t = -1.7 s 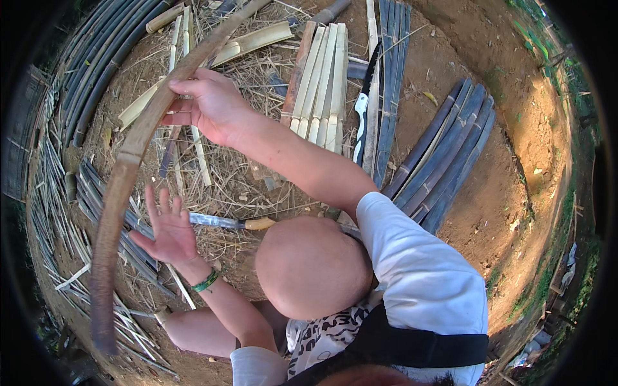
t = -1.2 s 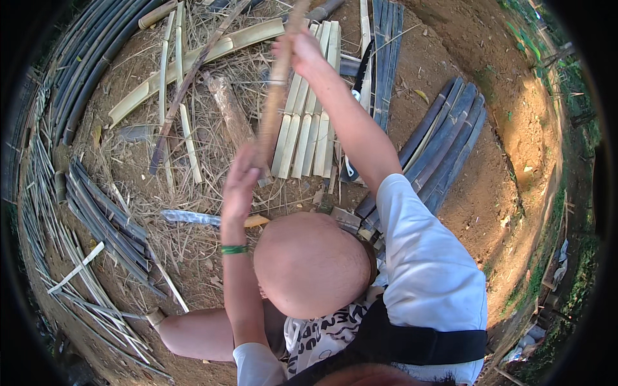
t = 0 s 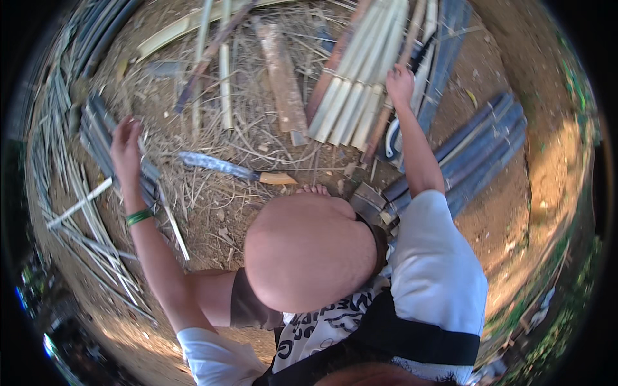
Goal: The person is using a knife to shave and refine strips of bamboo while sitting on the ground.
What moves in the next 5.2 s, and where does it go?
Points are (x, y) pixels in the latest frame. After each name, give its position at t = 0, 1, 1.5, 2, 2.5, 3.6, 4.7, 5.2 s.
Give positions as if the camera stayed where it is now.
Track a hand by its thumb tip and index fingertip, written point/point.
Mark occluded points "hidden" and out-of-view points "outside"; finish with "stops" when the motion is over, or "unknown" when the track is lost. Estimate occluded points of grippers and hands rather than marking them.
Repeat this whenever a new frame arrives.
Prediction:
brown bamboo strip: (402, 68) (396, 56) stops
dark-ended brown bamboo strip: (214, 48) (237, 24) (223, 30) (142, 80) (80, 172) hidden hidden hidden
machete with wooden handle: (235, 170) (235, 170) (235, 170) (235, 170) (231, 169) (179, 88) (114, 228) (157, 208)
left hand: (142, 127)/(136, 119) (177, 105)/(182, 111) (171, 101)/(172, 103) (89, 143)/(93, 146) (46, 289)/(46, 280) unknown
right hand: (385, 71)/(390, 65) (268, 123)/(271, 104) (266, 123)/(269, 106) (263, 121)/(269, 101) (278, 192)/(269, 177) (244, 98)/(244, 92) (153, 257)/(172, 248) (164, 214)/(192, 225)

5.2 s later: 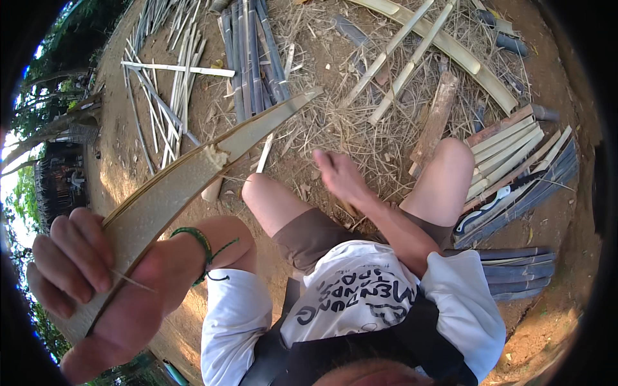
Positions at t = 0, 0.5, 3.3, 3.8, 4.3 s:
dark-ended brown bamboo strip: (213, 156) (205, 142) hidden hidden (146, 95)
machete with wooden handle: (315, 145) (312, 133) (259, 97) (323, 119) (328, 121)
right hand: (316, 153)/(324, 176) (315, 143)/(324, 164) (294, 142)/(308, 158) (319, 127)/(320, 149) (332, 132)/(334, 154)

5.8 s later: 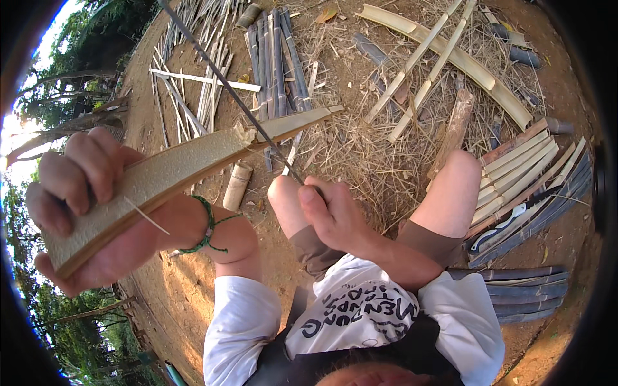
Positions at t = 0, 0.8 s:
machete with wooden handle: (249, 116) (339, 145)
right hand: (299, 189)/(309, 212) (341, 154)/(345, 180)

